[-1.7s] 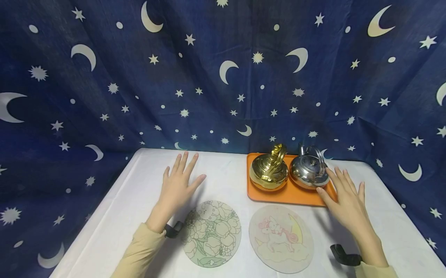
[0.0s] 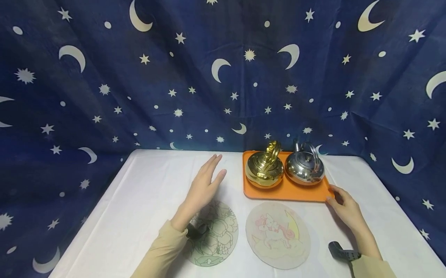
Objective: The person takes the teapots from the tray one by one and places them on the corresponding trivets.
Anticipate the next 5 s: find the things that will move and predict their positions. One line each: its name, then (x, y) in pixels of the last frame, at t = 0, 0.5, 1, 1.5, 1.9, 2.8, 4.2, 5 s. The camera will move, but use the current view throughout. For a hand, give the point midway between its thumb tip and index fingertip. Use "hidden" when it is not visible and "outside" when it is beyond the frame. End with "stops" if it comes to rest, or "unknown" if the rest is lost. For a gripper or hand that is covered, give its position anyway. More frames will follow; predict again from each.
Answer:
left hand: (224, 162) (242, 155) (263, 148) (271, 148) (275, 152) (276, 155) (274, 155) (269, 155)

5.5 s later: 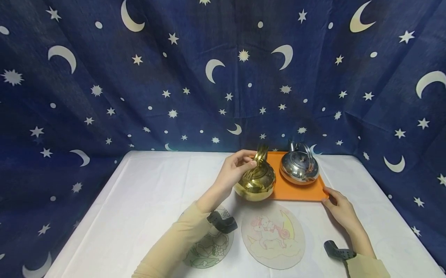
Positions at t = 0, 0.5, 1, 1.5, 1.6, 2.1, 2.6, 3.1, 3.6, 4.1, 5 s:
gold teapot: (256, 180) (250, 189) (241, 202) (230, 214) (227, 215) (220, 222) (211, 226) (205, 228) (204, 228) (203, 229) (204, 232)
left hand: (259, 159) (251, 167) (240, 180) (227, 192) (224, 194) (214, 201) (207, 207) (200, 210) (198, 211) (198, 214) (197, 226)

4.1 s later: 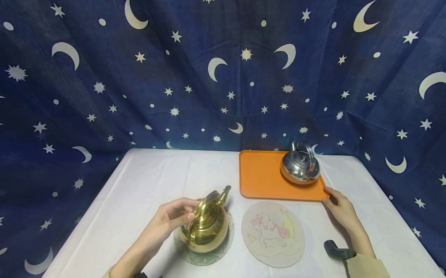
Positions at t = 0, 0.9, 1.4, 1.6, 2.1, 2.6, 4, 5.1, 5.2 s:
left hand: (199, 212) (198, 224) (198, 224) (198, 222) (198, 208) (203, 190) (245, 156) (297, 154) (301, 153)

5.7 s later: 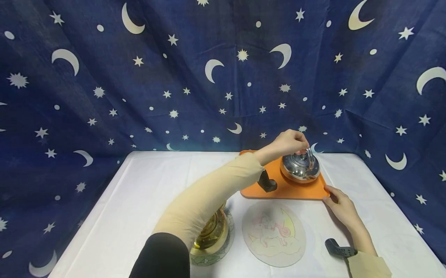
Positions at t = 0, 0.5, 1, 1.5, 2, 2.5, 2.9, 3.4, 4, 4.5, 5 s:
silver teapot: (300, 165) (300, 165) (300, 165) (301, 166) (300, 165) (299, 165) (298, 166) (297, 169) (297, 173) (301, 182) (300, 196)
left hand: (310, 147) (308, 149) (310, 151) (313, 153) (313, 154) (313, 154) (311, 154) (310, 155) (310, 160) (311, 171) (307, 184)

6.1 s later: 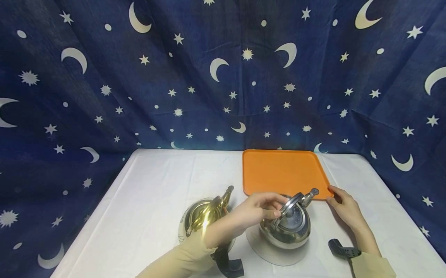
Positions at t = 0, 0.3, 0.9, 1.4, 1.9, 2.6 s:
silver teapot: (285, 224) (280, 228) (279, 229) stops
left hand: (287, 211) (281, 215) (277, 216) (275, 216) (275, 215) (272, 209)

